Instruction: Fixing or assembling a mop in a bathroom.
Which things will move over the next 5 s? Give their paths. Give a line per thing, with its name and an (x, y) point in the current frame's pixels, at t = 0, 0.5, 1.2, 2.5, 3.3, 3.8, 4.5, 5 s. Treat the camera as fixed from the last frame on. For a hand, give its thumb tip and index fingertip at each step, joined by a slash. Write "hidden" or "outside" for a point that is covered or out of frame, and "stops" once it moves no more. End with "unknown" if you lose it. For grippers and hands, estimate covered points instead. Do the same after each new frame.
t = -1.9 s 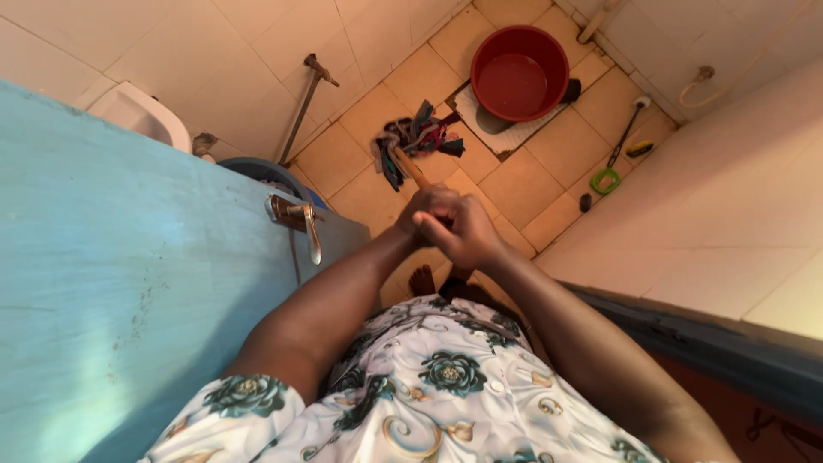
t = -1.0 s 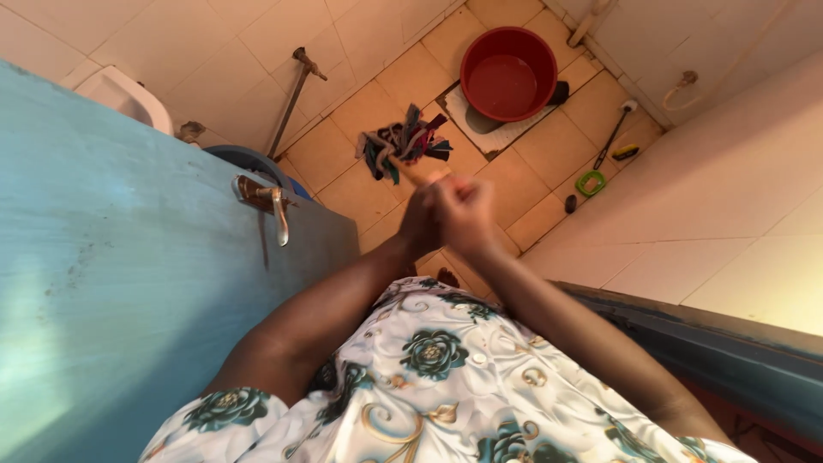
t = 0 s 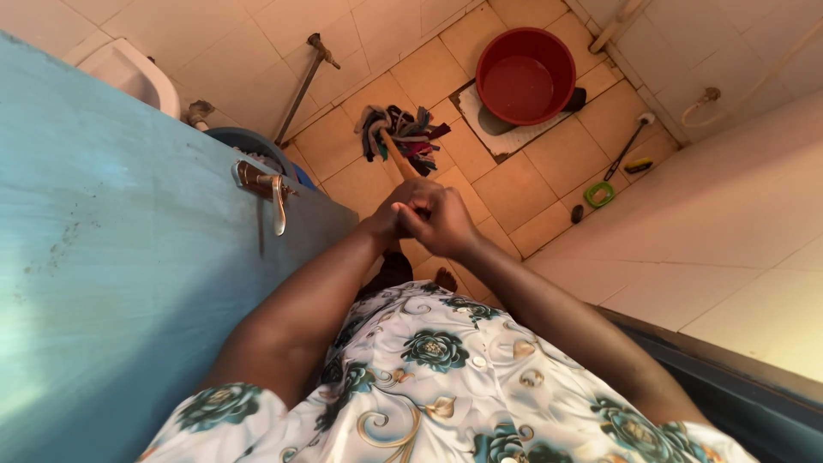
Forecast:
rag mop with wooden handle: (396, 149) (393, 145) (398, 130) (414, 136) (411, 145) (413, 143) (418, 139) (424, 138)
left hand: (439, 221)/(428, 212) (429, 207)/(424, 196) (429, 218)/(426, 204) (463, 187)/(459, 179) (449, 205)/(438, 200) (447, 207)/(439, 196) (441, 190)/(442, 191) (448, 206)/(443, 193)
right hand: (398, 212)/(418, 218) (391, 199)/(407, 206) (393, 189)/(405, 195) (435, 159)/(437, 181) (405, 188)/(413, 196) stops

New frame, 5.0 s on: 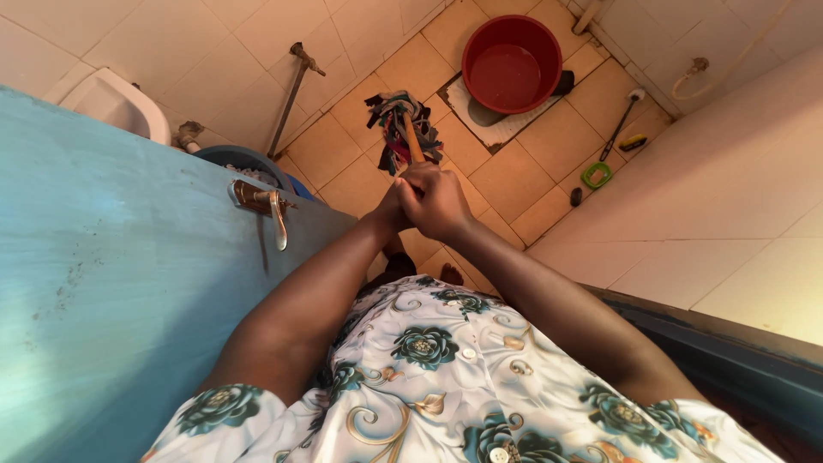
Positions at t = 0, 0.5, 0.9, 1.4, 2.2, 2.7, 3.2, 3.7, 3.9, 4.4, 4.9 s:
rag mop with wooden handle: (410, 138) (418, 139) (419, 146) (422, 145) (422, 138) (416, 146) (409, 148) (399, 155) (401, 150) (400, 156) (399, 158)
left hand: (442, 203)/(435, 191) (442, 202)/(438, 192) (443, 214)/(437, 202) (448, 223)/(443, 208) (466, 201)/(462, 199) (450, 208)/(448, 200) (458, 212)/(455, 206) (429, 196)/(434, 201) (424, 195)/(427, 199) (437, 217)/(433, 208) (443, 229)/(439, 216)
right hand: (399, 186)/(406, 192) (404, 197)/(408, 200) (400, 201)/(405, 205) (403, 204)/(417, 214) (435, 176)/(436, 189) (400, 210)/(412, 210) (413, 200)/(423, 206) (387, 205)/(397, 210) (393, 203)/(400, 205) (400, 208)/(404, 207) (403, 219)/(415, 223)

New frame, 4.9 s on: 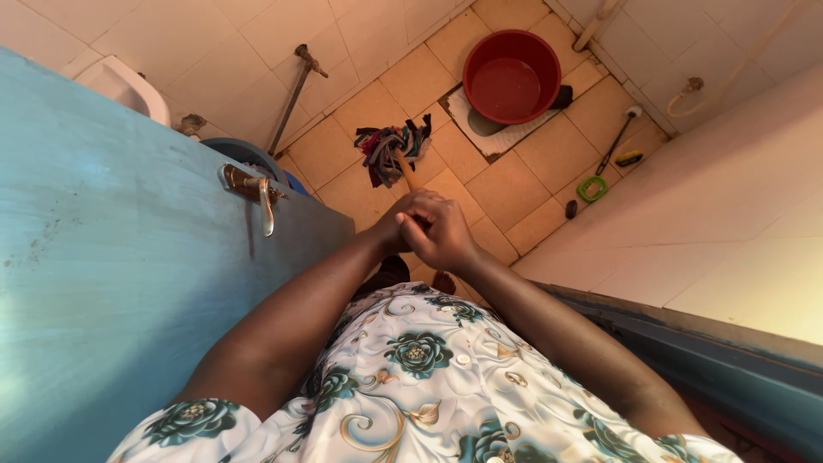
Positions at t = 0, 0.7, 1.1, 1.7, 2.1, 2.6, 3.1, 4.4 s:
rag mop with wooden handle: (400, 158) (397, 148) (388, 156) (390, 154) (384, 149) (385, 151) (373, 178) (379, 163)
left hand: (440, 231)/(437, 219) (435, 215)/(435, 202) (428, 226)/(424, 213) (413, 236)/(421, 223) (416, 214)/(416, 207) (421, 223)/(418, 211) (415, 240)/(416, 232) (429, 230)/(426, 217)
right hand: (401, 218)/(413, 223) (400, 202)/(407, 205) (389, 211)/(398, 218) (385, 211)/(393, 217) (388, 190)/(394, 196) (390, 204)/(393, 206) (382, 231)/(385, 233) (399, 225)/(401, 225)

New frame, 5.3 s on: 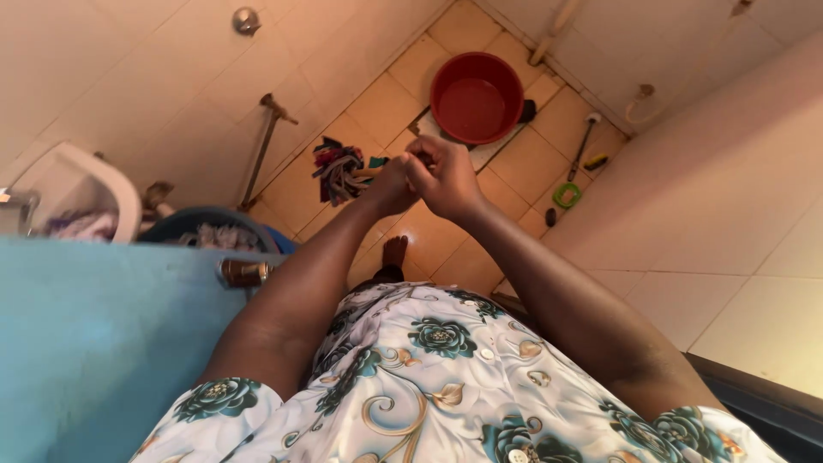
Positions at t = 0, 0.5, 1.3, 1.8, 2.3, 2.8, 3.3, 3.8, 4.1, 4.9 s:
rag mop with wooden handle: (354, 174) (342, 133) (329, 126) (323, 134) (332, 37) (326, 88) (300, 143) (299, 103) (327, 87) (283, 141)
left hand: (430, 182)/(431, 177) (419, 145)/(414, 142) (411, 148)/(404, 143) (420, 150)/(417, 148) (420, 69)/(397, 73) (384, 141)/(380, 137) (382, 160)/(378, 158) (381, 132)/(368, 130) (398, 131)/(390, 126) (374, 163)/(366, 164)
right hand: (406, 159)/(409, 160) (409, 102)/(414, 101) (406, 86)/(402, 106) (428, 58)/(416, 83) (389, 41)/(376, 58) (382, 116)/(373, 131) (398, 107)/(385, 125) (330, 112)/(344, 126) (354, 119)/(365, 138) (383, 134)/(371, 139)

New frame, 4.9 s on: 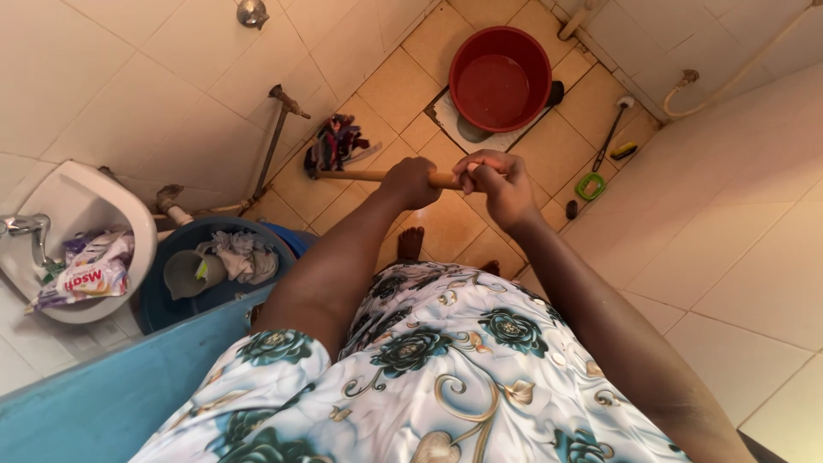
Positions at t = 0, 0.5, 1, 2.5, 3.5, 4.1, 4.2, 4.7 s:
rag mop with wooden handle: (354, 174) (376, 162) (407, 137) (411, 126) (391, 196) (431, 120) (434, 128) (437, 118)
left hand: (438, 187)/(428, 188) (469, 157)/(454, 160) (490, 162)/(481, 159) (496, 148)/(480, 149) (492, 190)/(486, 188) (486, 169)/(472, 158) (485, 177)/(476, 166) (495, 172)/(479, 163)
right hand: (474, 168)/(459, 173) (488, 137)/(477, 146) (488, 156)/(479, 161) (494, 158)/(483, 158) (561, 138)/(545, 153) (473, 186)/(477, 182) (467, 188)/(478, 188) (484, 185)/(476, 179)

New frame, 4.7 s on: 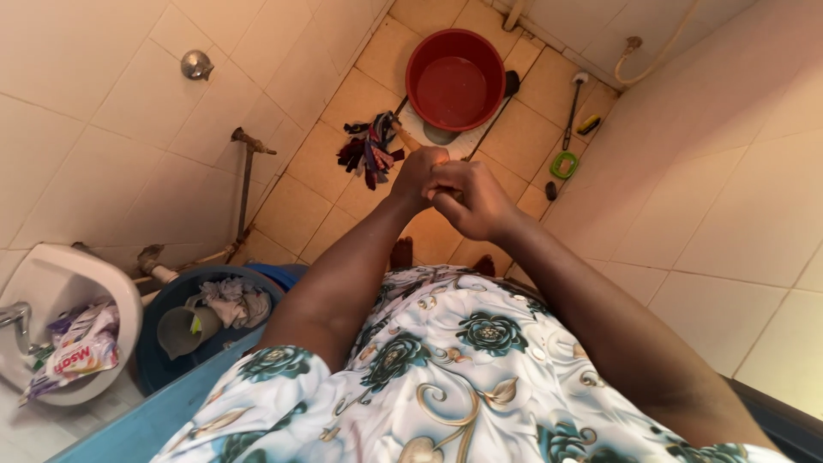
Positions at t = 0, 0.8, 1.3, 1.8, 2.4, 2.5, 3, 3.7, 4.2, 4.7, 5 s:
rag mop with wooden handle: (386, 140) (385, 80) (381, 99) (404, 146) (422, 151) (423, 156) (460, 44) (470, 48) (436, 8) (414, 60) (466, 81)
left hand: (456, 179)/(439, 172) (428, 129)/(417, 121) (428, 100)/(428, 96) (438, 79)/(432, 83) (460, 62)/(450, 55) (459, 62)/(450, 57) (473, 54)/(464, 60) (475, 47)/(466, 57) (471, 30)/(462, 29) (473, 62)/(459, 66) (463, 97)/(454, 94)
right hand: (440, 199)/(431, 193) (410, 138)/(411, 126) (411, 82)/(412, 75) (435, 63)/(428, 62) (451, 27)/(440, 28) (453, 27)/(441, 26) (474, 3)/outside outside (468, 30)/(461, 36) (496, 19)/(479, 34) (514, 3)/(495, 28)

